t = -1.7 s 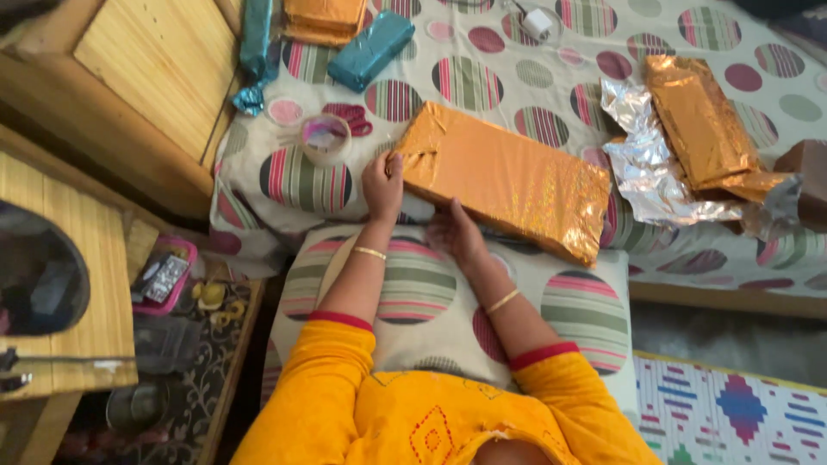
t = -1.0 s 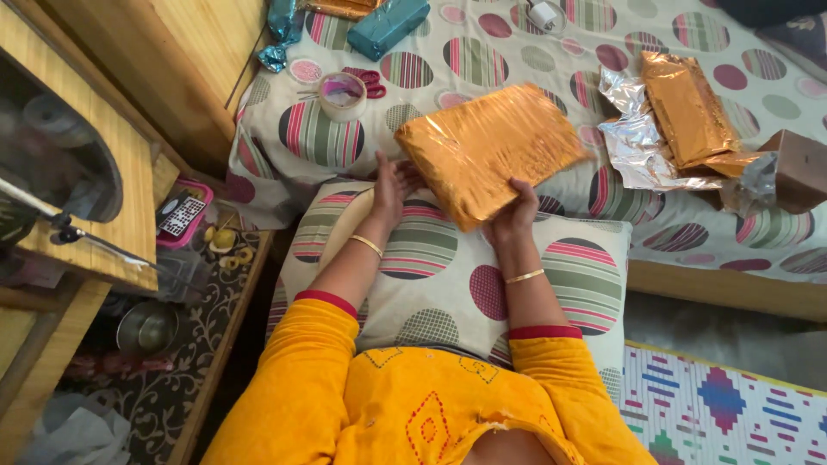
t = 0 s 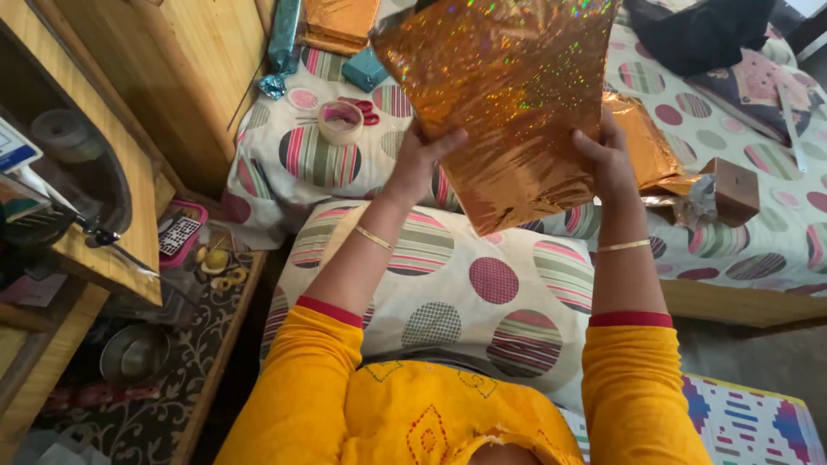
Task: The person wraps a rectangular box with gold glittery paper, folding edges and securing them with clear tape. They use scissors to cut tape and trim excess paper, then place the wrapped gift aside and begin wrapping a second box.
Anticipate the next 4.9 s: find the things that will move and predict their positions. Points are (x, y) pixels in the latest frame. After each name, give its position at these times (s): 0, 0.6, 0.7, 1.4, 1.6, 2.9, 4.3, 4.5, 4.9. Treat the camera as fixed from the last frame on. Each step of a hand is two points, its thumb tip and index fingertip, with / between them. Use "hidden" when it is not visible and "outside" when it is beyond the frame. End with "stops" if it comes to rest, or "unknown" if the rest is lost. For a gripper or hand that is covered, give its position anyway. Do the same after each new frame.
large gold-wrapped box: (507, 97) (535, 161) (525, 167) (499, 172) (499, 178) (503, 184) (509, 188) (507, 183) (511, 190)
left hand: (460, 135)/(453, 105) (440, 147)/(439, 142) (438, 152)/(438, 149) (415, 157)/(400, 145) (421, 130)/(418, 130) (427, 142)/(423, 143) (426, 124)/(414, 130) (451, 132)/(452, 125) (457, 149)/(455, 139)
right hand: (574, 135)/(573, 99) (582, 134)/(582, 126) (568, 143)/(568, 141) (489, 127)/(484, 117) (452, 132)/(446, 127) (439, 148)/(437, 143) (466, 134)/(470, 122) stops

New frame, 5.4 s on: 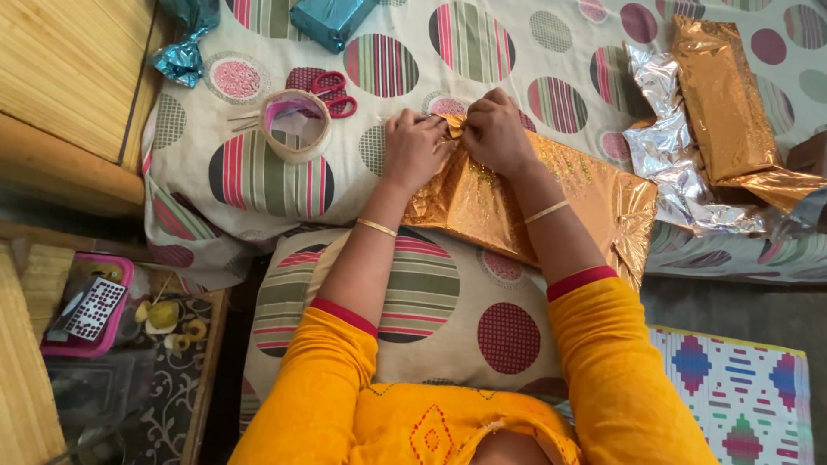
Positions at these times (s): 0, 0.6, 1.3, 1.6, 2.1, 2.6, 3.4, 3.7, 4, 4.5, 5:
large gold-wrapped box: (530, 196) (532, 194) (548, 199) (544, 201) (541, 173) (551, 164) (544, 165) (544, 169) (551, 165) (553, 169) (550, 173)
left hand: (449, 140)/(444, 126) (414, 158)/(374, 193) (422, 202)/(425, 220) (407, 203)/(416, 208) (429, 147)/(429, 153) (436, 126)/(421, 138) (434, 138)/(414, 143) (433, 144)/(412, 149) (448, 134)/(435, 138) (443, 154)/(428, 132) (442, 152)/(432, 151)
right hand: (469, 129)/(466, 127) (468, 129)/(465, 129) (466, 126)/(462, 125) (466, 127)/(463, 128) (489, 84)/(487, 87) (490, 80)/(486, 84) (458, 114)/(464, 86) (462, 116)/(473, 89) (467, 110)/(468, 105) (485, 85)/(478, 77) (473, 97)/(475, 76)

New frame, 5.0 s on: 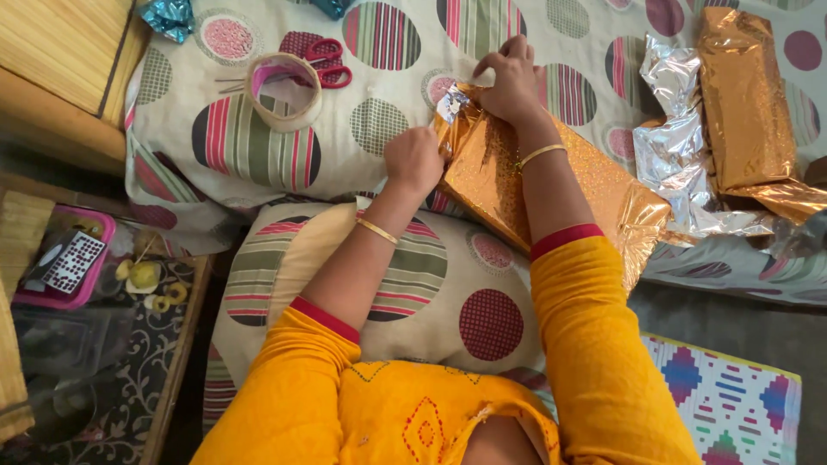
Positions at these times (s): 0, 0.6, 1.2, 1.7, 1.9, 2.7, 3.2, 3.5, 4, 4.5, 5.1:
large gold-wrapped box: (550, 183) (560, 187) (574, 190) (583, 195) (583, 199) (579, 201) (577, 202) (577, 203) (587, 202) (580, 200) (577, 197)
small blue-wrapped box: (331, 6) (331, 6) (331, 6) (331, 6) (331, 6) (331, 6) (331, 6) (331, 6) (331, 6) (331, 6) outside
left hand: (441, 152)/(431, 150) (466, 146)/(452, 133) (477, 175)/(482, 147) (488, 183)/(486, 156) (493, 187)/(484, 159) (513, 214)/(487, 162) (474, 163)/(482, 152) (481, 171)/(485, 154) (506, 231)/(496, 156) (491, 243)/(495, 163) (510, 219)/(520, 181)
right hand: (479, 98)/(482, 76) (491, 98)/(483, 77) (518, 99)/(512, 97) (516, 152)/(502, 112) (514, 152)/(502, 119) (520, 143)/(509, 131) (519, 145)/(509, 133) (513, 139)/(510, 134) (520, 140)/(512, 134) (517, 141)/(509, 136) (366, 1)/outside

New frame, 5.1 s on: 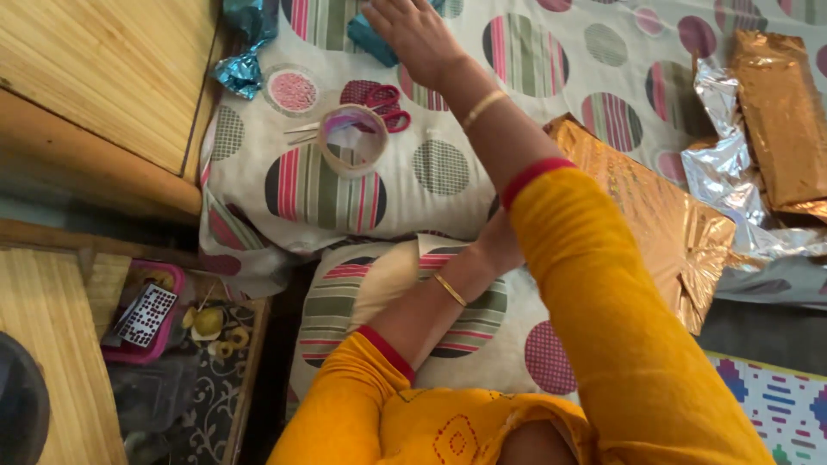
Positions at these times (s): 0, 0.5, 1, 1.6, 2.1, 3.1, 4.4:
large gold-wrapped box: (623, 217) (621, 219) (638, 241) (635, 229) (602, 226) stops
small blue-wrapped box: (388, 31) (429, 55) (652, 124) (629, 170) (594, 163) stops
roll of clear tape: (353, 139) (353, 139) (353, 139) (353, 139) (353, 139) (351, 139) (366, 124)
left hand: (552, 239)/(560, 201) (545, 257)/(540, 207) (558, 272)/(559, 199) (548, 266)/(561, 202) (377, 126)/(373, 114) (357, 178)/(328, 182) (336, 165)/(318, 165)
right hand: (403, 42)/(372, 9) (436, 62)/(418, 40) (600, 146)/(629, 92) (579, 176)/(583, 122) (549, 171)/(537, 86) (374, 177)/(363, 159) (371, 163)/(383, 145)

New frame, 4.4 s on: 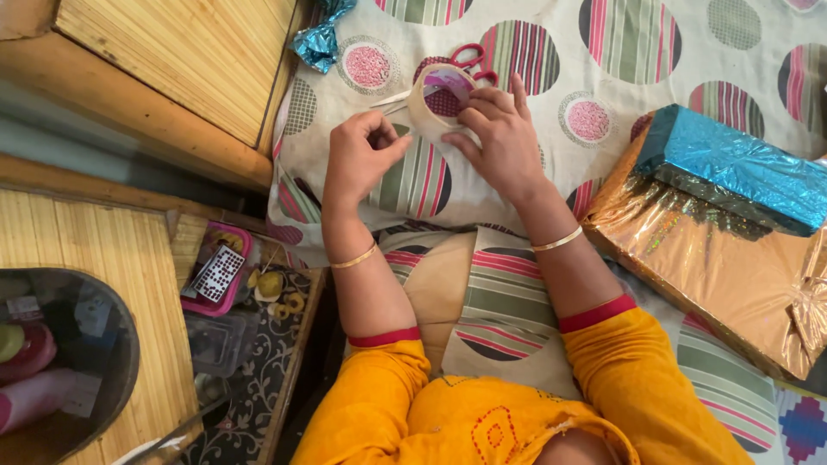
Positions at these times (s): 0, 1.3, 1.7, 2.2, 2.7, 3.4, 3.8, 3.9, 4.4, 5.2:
roll of clear tape: (446, 101) (436, 114) stops
red-handled scissors: (452, 75) (470, 69) (547, 80) (439, 213) (403, 188) stops
piece of clear tape: hidden hidden hidden hidden hidden hidden hidden hidden (353, 159) (360, 190)
left hand: (408, 140)/(390, 140) (361, 161)/(345, 156) (358, 158)/(342, 158) (358, 159)/(354, 168) (355, 159)/(353, 170) (353, 158)/(351, 170) (357, 157)/(353, 169) (357, 158)/(353, 170) (358, 159)/(354, 170) (359, 179)/(358, 183)
right hand: (444, 142)/(459, 123) (490, 83)/(482, 59) (524, 133)/(522, 109) (459, 213)/(435, 234) (417, 189)/(401, 207) (420, 191)/(403, 206) (424, 190)/(407, 206) (425, 191)/(409, 206) (425, 197)/(410, 207) (413, 194)/(403, 205)

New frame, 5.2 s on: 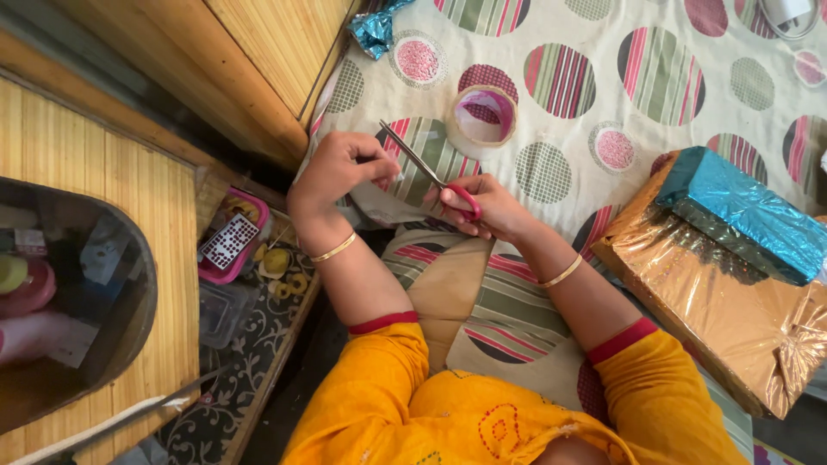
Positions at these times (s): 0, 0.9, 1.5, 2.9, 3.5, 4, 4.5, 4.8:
large gold-wrapped box: (717, 282) (717, 282) (717, 282) (717, 282) (705, 274) (703, 268) stops
small blue-wrapped box: (742, 214) (742, 214) (742, 214) (742, 214) (732, 178) (754, 180) stops
red-handled scissors: (438, 185) (456, 171) stops
piece of clear tape: (392, 177) (576, 248) (589, 251) (700, 237) (699, 169) (659, 193) (635, 202) (633, 202)
left hand: (393, 166)/(390, 170) (573, 251)/(621, 198) (592, 254)/(640, 217) (623, 260)/(624, 196) (610, 291)/(627, 222) stops
right hand: (441, 190)/(427, 199) (592, 249)/(577, 234) (599, 250)/(593, 240) (729, 240)/(713, 239) (705, 167)/(701, 164) (656, 195)/(660, 189) (639, 214)/(640, 196) (640, 212)/(636, 197)

